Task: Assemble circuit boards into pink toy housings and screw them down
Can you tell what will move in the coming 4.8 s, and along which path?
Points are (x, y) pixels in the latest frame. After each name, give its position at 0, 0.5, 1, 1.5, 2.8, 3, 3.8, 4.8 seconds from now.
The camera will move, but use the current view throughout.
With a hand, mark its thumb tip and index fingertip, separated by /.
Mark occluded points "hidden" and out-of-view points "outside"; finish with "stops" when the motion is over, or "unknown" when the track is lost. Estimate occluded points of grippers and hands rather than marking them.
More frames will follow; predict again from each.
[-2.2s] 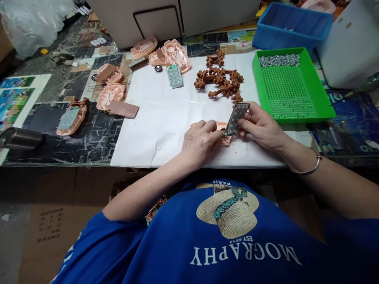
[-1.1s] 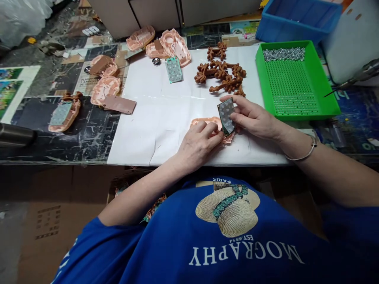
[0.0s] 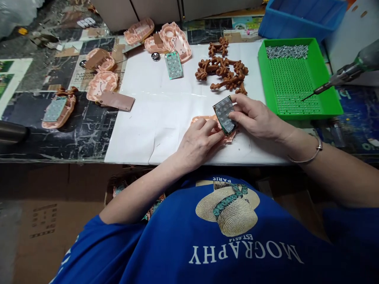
pink toy housing: (213, 125) (213, 124) (213, 124) (215, 136) (210, 144) (209, 141) stops
green and brown circuit board with keypad: (226, 114) (226, 114) (226, 116) (220, 119) (215, 134) (214, 131) (215, 134) (215, 135)
left hand: (226, 140)/(221, 138) (225, 140)/(221, 138) (225, 139)/(220, 138) (214, 140)/(215, 130) (215, 148)/(203, 108) (212, 147)/(202, 107) (212, 146)/(202, 108) (212, 146)/(206, 113)
right hand: (228, 116)/(223, 109) (226, 115)/(227, 111) (226, 116)/(223, 112) (223, 118)/(222, 115) (219, 138)/(212, 128) (218, 138)/(213, 127) (219, 141)/(212, 129) (218, 141)/(213, 132)

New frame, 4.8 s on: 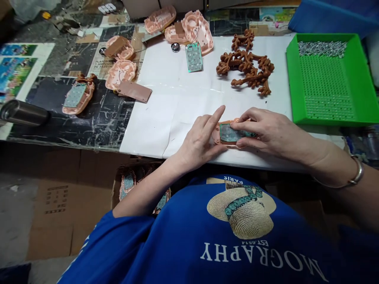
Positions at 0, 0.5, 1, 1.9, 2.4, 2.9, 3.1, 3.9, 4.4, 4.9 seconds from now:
pink toy housing: (228, 138) (236, 140) (233, 136) (241, 139) (241, 139) (247, 141) (247, 141) (248, 140) (243, 139) (237, 139)
green and brown circuit board with keypad: (233, 134) (235, 135) (232, 133) (240, 137) (240, 137) (245, 138) (246, 138) (247, 138) (242, 137) (236, 136)
left hand: (231, 145)/(229, 109) (237, 143)/(233, 139) (234, 142)/(236, 138) (244, 142)/(238, 148) (245, 142)/(240, 147) (248, 144)/(243, 147) (248, 144)/(244, 147) (248, 144)/(245, 147) (243, 142)/(241, 146) (236, 140)/(247, 137)

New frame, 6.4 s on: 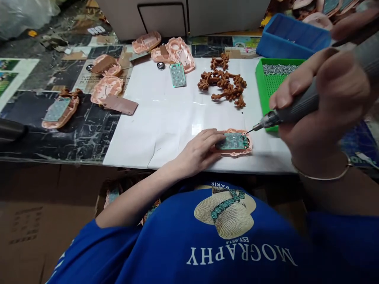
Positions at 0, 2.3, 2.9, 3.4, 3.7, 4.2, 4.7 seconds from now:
pink toy housing: (233, 144) (207, 139) (207, 139) (217, 138) (217, 138) (217, 139) (219, 142)
green and brown circuit board with keypad: (232, 141) (207, 138) (213, 138) (218, 137) (218, 138) (218, 139) (220, 141)
gray electric screwdriver: (332, 85) outside outside outside outside outside hidden
brown plastic antler piece: hidden (210, 79) (237, 115) (238, 134) (234, 137) (233, 133) (232, 143)
left hand: (223, 155)/(230, 140) (206, 87)/(202, 85) (225, 122)/(227, 124) (219, 144)/(219, 133) (219, 145)/(219, 134) (220, 147)/(220, 137) (219, 148)/(220, 140)
right hand: (313, 72)/(318, 38) (311, 109)/(354, 98) (235, 114)/(239, 104) (230, 135)/(232, 129) (227, 138)/(227, 132) (224, 138)/(227, 129) (228, 134)/(225, 132)

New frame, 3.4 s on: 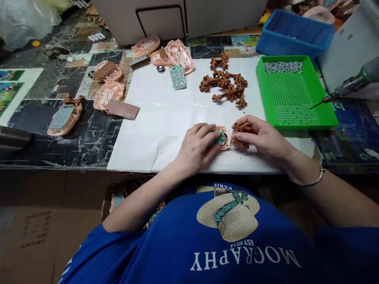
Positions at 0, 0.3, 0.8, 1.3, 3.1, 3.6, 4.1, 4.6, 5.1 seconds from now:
pink toy housing: (219, 139) (220, 139) (220, 140) (221, 143) (132, 197) hidden hidden hidden hidden
green and brown circuit board with keypad: (220, 138) (220, 138) (221, 140) (222, 142) (130, 194) hidden hidden hidden hidden
brown plastic antler piece: (241, 134) (237, 138) (235, 134) (235, 143) (139, 194) hidden hidden hidden hidden
pink toy housing: (109, 95) (109, 95) (109, 95) (109, 95) (109, 95) (109, 95) (109, 95) (106, 95) (145, 98)
green and brown circuit board with keypad: (124, 110) (124, 110) (124, 110) (124, 110) (124, 110) (124, 110) (124, 110) (124, 110) (157, 122)
left hand: (222, 145)/(221, 134) (222, 146)/(222, 135) (223, 148)/(222, 138) (222, 150)/(223, 141) (122, 212)/(135, 188) (153, 212)/(141, 204) (148, 214)/(144, 202) (105, 108)/(91, 97) (149, 105)/(135, 85)
right hand: (233, 135)/(235, 130) (230, 139)/(230, 133) (227, 139)/(229, 130) (230, 134)/(227, 133) unknown

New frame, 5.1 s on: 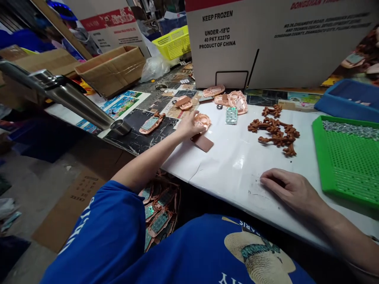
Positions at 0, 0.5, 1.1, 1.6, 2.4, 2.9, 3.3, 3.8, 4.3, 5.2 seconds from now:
pink toy housing: (201, 123) (272, 140) (256, 160) (260, 167) (260, 167) (260, 167) (260, 167) (258, 169) (254, 168) (265, 172)
green and brown circuit board with keypad: (203, 143) (268, 185) (261, 186) (260, 195) (260, 194) (265, 197) (245, 156) (238, 153) (246, 152) (275, 153)
small round speaker: hidden hidden hidden hidden (271, 190) (274, 176) (275, 165) (268, 162) hidden hidden
left hand: (204, 129)/(199, 113) (276, 142)/(269, 128) (256, 160)/(251, 137) (256, 206)/(262, 185) (255, 206)/(260, 200) (265, 213)/(266, 191) (238, 156)/(240, 154) (232, 154)/(226, 153) (241, 155)/(234, 153) (275, 162)/(268, 153)
right hand: (262, 178)/(261, 182) (263, 183)/(254, 165) (280, 189)/(268, 183) (266, 187)/(262, 186) (273, 192)/(268, 189) (275, 190)/(272, 191) (277, 165)/(274, 163) (271, 161)/(267, 163) (273, 164)/(272, 169) (282, 156)/(283, 159)

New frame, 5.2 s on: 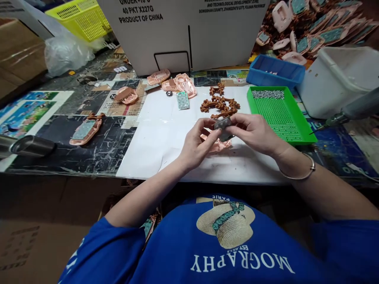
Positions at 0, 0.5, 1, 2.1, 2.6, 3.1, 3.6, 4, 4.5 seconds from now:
pink toy housing: (217, 144) (218, 145) (221, 145) (223, 144) (223, 146) (223, 149) stops
green and brown circuit board with keypad: (223, 126) (235, 124) (234, 128) (232, 127) (232, 127) (230, 131) (228, 133) (227, 133) (224, 134)
left hand: (222, 134)/(216, 128) (216, 146)/(219, 137) (226, 147)/(224, 146) (224, 145)/(224, 146) (224, 146)/(223, 146) (222, 148)/(223, 149) (223, 152)/(223, 152) stops
right hand: (227, 127)/(228, 129) (234, 120)/(235, 126) (235, 123)/(234, 126) (234, 124)/(233, 125) (233, 124)/(233, 125) (230, 127)/(229, 128) (228, 129)/(227, 131) (228, 131)/(226, 132) (224, 130)/(223, 133)

